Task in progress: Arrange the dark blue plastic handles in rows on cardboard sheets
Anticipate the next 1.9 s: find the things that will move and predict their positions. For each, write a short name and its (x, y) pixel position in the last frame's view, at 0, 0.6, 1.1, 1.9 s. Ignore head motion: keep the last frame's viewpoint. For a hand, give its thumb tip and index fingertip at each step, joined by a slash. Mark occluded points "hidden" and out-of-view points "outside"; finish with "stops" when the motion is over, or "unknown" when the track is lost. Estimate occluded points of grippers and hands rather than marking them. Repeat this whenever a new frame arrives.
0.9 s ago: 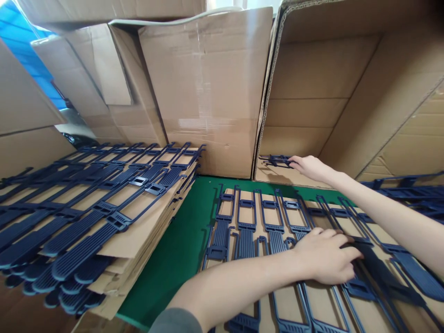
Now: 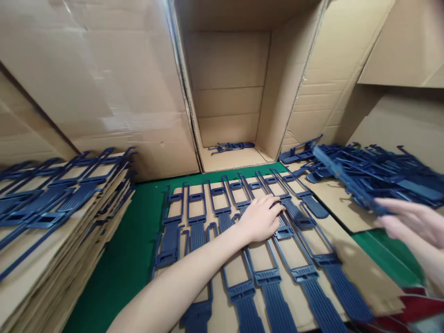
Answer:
dark blue plastic handle: (283, 191) (374, 252) (373, 254) (359, 252)
left hand: (280, 218)/(285, 210) (279, 214)/(285, 213) (283, 217)/(293, 210) (292, 222)/(294, 211)

